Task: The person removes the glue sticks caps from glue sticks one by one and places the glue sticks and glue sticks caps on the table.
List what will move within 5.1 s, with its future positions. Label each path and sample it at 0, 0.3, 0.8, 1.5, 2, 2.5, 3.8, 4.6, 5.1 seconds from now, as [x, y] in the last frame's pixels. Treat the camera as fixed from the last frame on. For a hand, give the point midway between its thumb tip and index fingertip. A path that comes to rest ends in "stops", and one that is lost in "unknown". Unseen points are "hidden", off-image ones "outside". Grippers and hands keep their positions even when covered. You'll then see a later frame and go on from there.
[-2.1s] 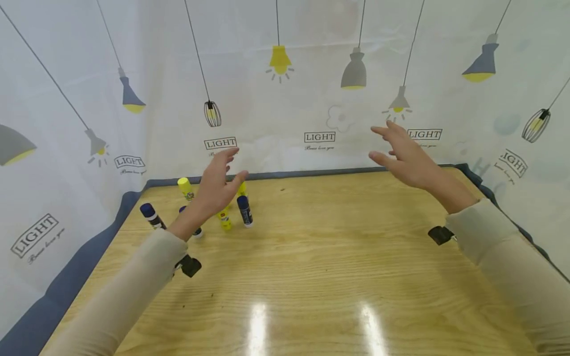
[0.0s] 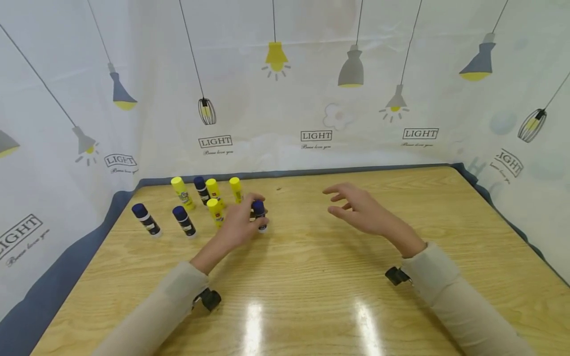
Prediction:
dark blue glue stick: [260, 216] [273, 215] [297, 217] [305, 220] stops
left hand: [268, 207] [283, 212] [307, 217] [312, 221] [314, 226] [313, 227] [311, 223] stops
right hand: [324, 199] [318, 199] [309, 198] [304, 203] [314, 214] stops

